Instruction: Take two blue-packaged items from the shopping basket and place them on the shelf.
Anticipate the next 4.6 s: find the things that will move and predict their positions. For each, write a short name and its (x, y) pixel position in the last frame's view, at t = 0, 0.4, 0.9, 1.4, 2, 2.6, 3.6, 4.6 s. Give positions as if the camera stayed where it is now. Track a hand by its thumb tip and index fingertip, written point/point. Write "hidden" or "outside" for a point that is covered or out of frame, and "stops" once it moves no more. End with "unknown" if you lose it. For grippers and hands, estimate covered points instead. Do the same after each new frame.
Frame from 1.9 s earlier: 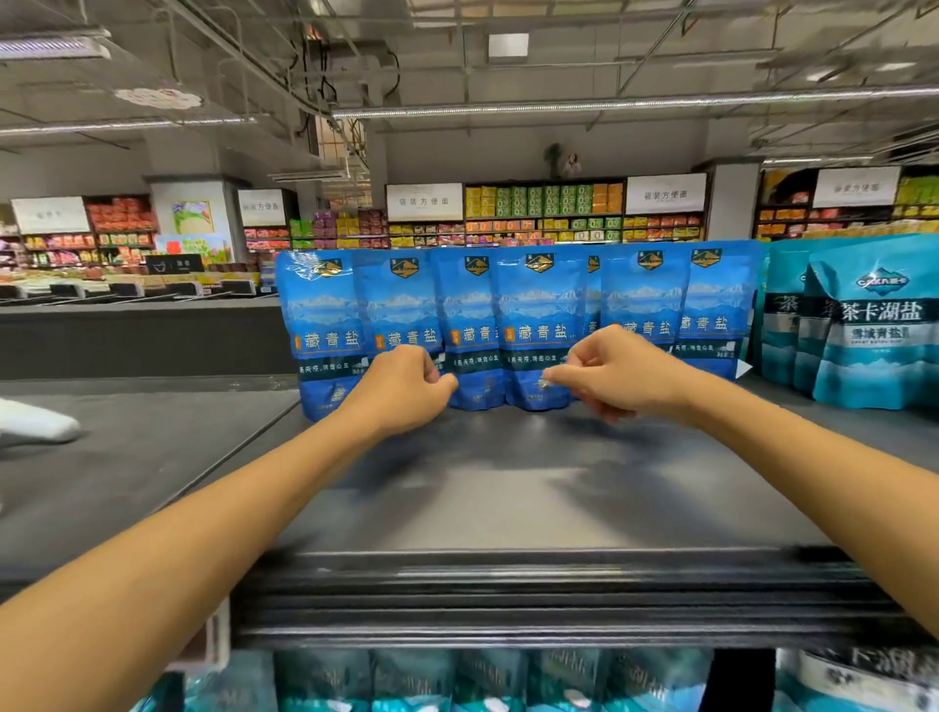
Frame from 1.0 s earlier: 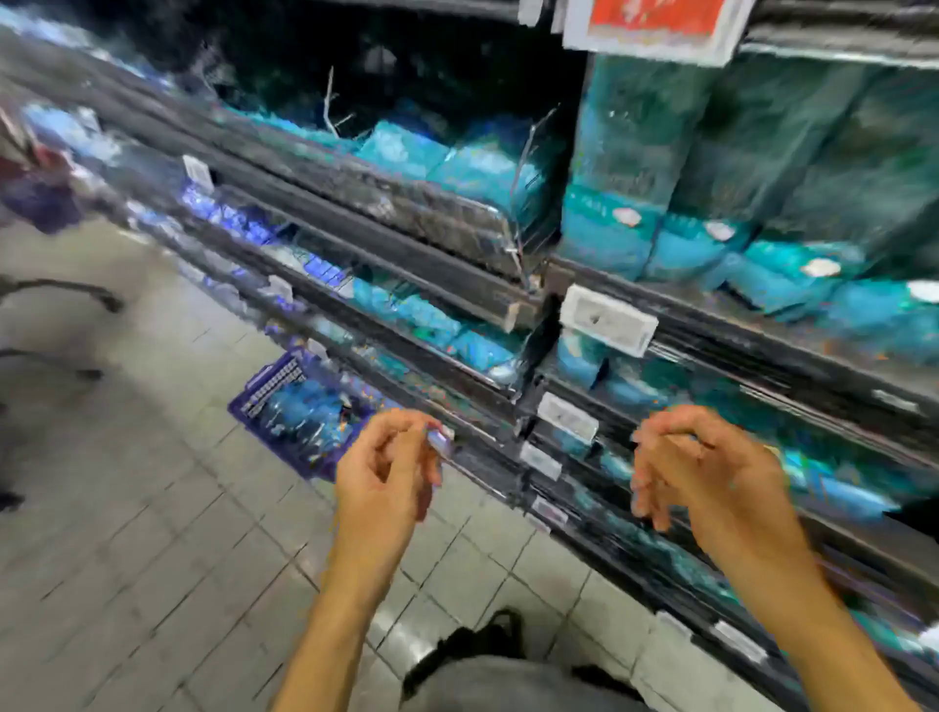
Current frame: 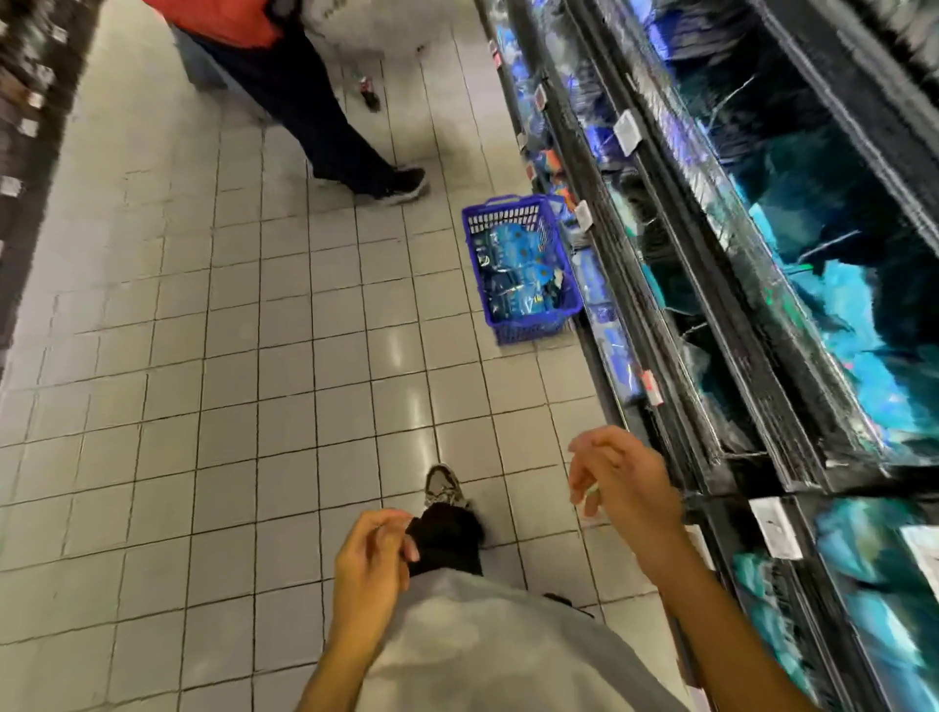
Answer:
blue salt pouch: hidden hidden hidden (523, 242) (523, 242) (524, 265) (492, 92) (559, 31)
blue salt pouch: hidden hidden hidden (520, 290) (520, 290) (521, 291) (504, 169) (589, 175)
left hand: (395, 520)/(413, 520) (394, 332)/(408, 333) (431, 200)/(445, 207) (453, 179)/(464, 184) (507, 266)/(500, 269) (512, 295)/(513, 291) (500, 157)/(492, 171) (536, 123)/(550, 127)
right hand: (575, 449)/(570, 458) (537, 362)/(528, 361) (597, 269)/(591, 269) (544, 199)/(543, 198) (535, 301)/(539, 304) (528, 299)/(536, 295) (495, 161)/(503, 175) (568, 183)/(590, 200)

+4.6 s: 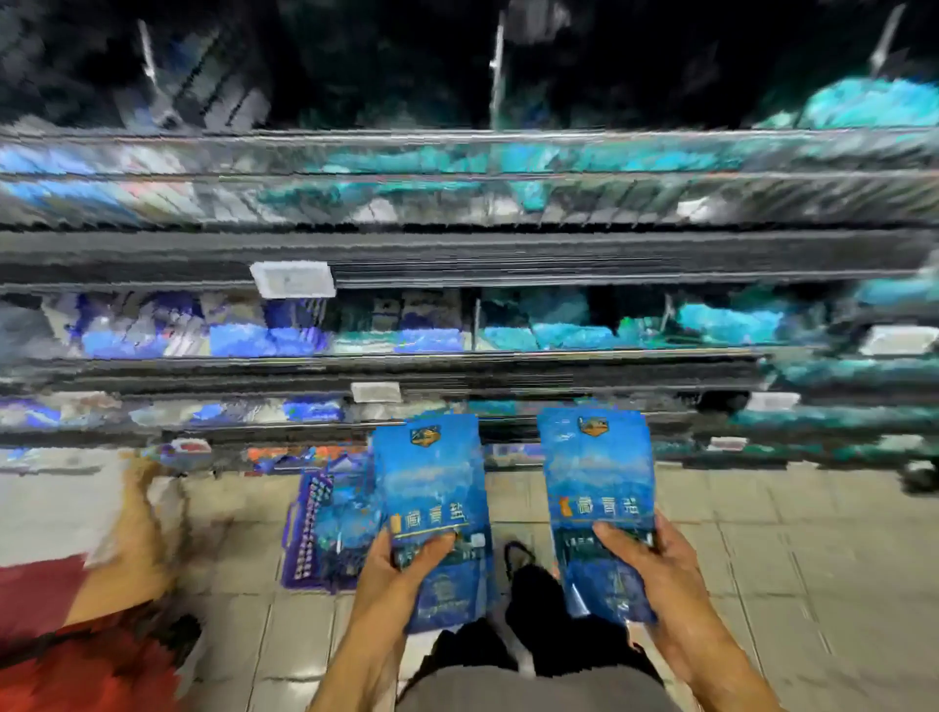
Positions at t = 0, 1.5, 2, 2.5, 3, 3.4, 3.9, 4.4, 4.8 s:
blue salt pouch: (431, 517) outside outside outside outside outside outside outside outside
blue salt pouch: (602, 514) outside outside hidden outside outside outside outside outside
left hand: (452, 545)/(429, 516) outside outside outside outside outside outside outside outside
right hand: (595, 538)/(596, 509) outside outside unknown

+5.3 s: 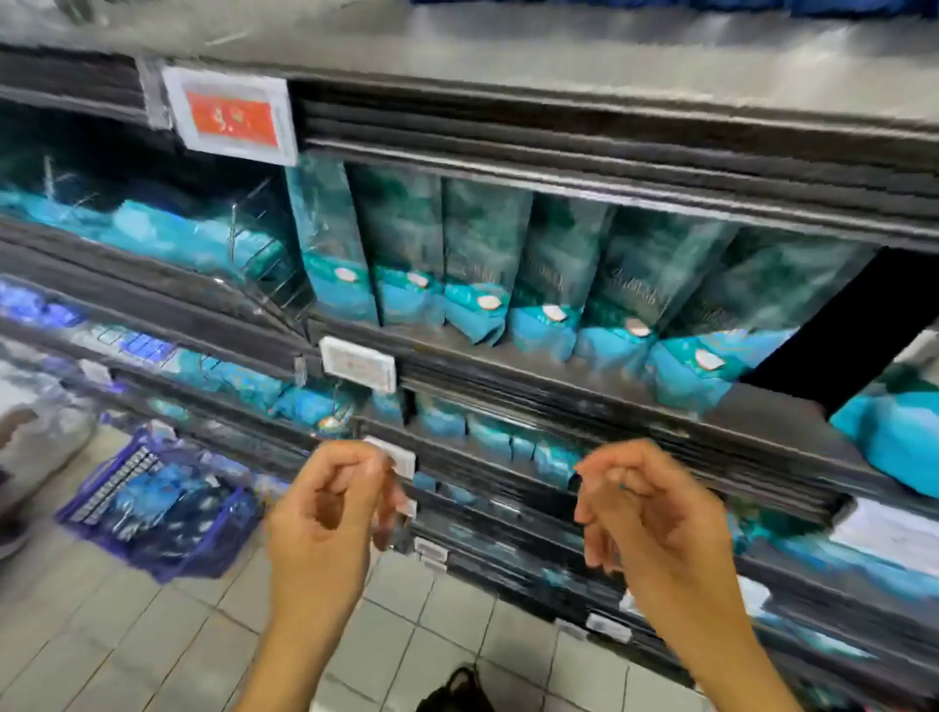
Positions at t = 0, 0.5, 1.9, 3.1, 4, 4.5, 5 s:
blue salt pouch: hidden hidden hidden outside (140, 485) (146, 488) (133, 481)
blue salt pouch: hidden hidden hidden outside (171, 499) (168, 503) (165, 491)
left hand: (381, 448)/(389, 471) (277, 672)/(298, 682) outside outside (136, 501)/(114, 498) (142, 510)/(121, 502) (139, 485)/(140, 481)
right hand: (590, 478)/(580, 483) (487, 678)/(488, 687) (186, 589)/(153, 593) (42, 476)/(33, 482) (131, 517)/(137, 527) (153, 509)/(159, 516) (163, 496)/(179, 495)

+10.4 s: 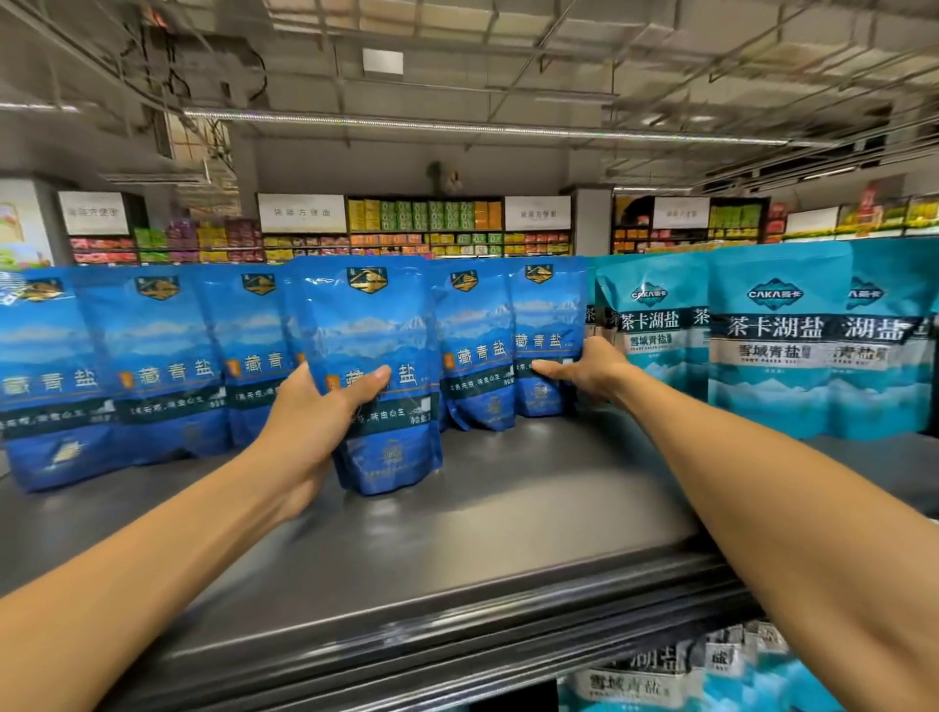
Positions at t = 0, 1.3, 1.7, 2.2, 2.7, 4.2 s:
blue salt pouch: (370, 373) (5, 391) outside outside outside hidden
blue salt pouch: (549, 336) (526, 339) (526, 339) hidden hidden hidden
left hand: (389, 369)/(381, 360) (7, 422)/(6, 388) (8, 482)/outside outside outside unknown
right hand: (529, 367)/(549, 361) (11, 443)/(41, 412) outside/(71, 430) (16, 478)/(88, 442) outside unknown

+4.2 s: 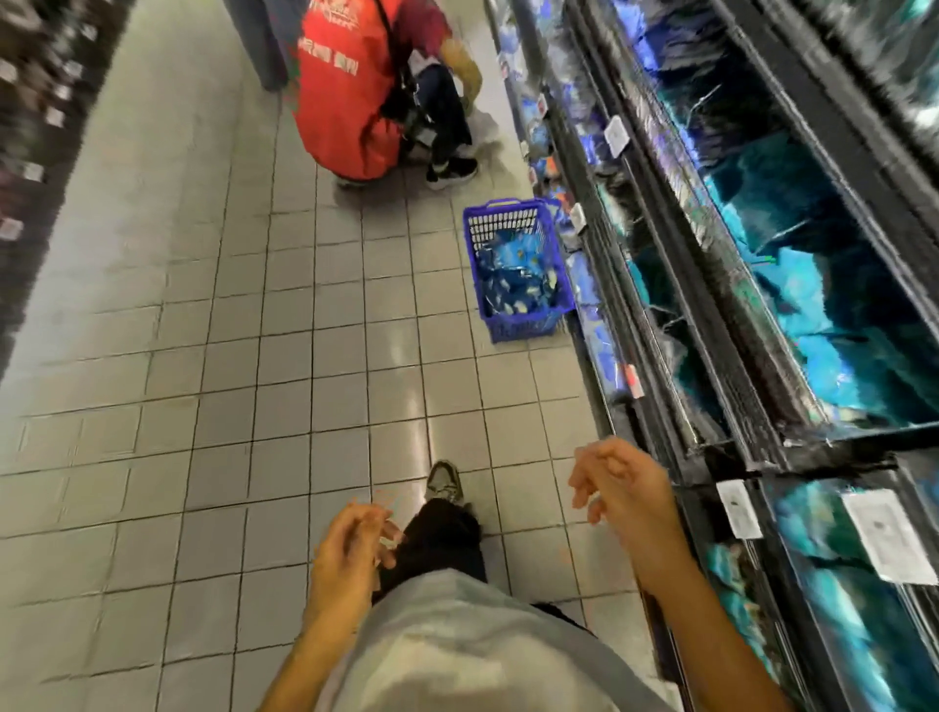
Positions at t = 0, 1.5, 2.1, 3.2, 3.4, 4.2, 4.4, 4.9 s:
blue salt pouch: hidden (505, 241) (505, 241) (507, 263) (510, 262) (490, 135) (477, 99) (515, 98)
blue salt pouch: hidden hidden (537, 246) (545, 285) (530, 259) (514, 161) (529, 131) (528, 160)
left hand: (378, 511)/(392, 518) (426, 145)/(433, 152) (485, 231)/(485, 239) (508, 269)/(507, 266) (513, 264)/(515, 266) (495, 140)/(495, 142) (482, 98)/(480, 106) (503, 96)/(514, 97)
right hand: (576, 456)/(578, 468) (530, 153)/(535, 156) (535, 265)/(530, 267) (540, 299)/(542, 309) (525, 271)/(529, 263) (508, 146)/(513, 146) (527, 105)/(537, 121) (553, 125)/(557, 167)

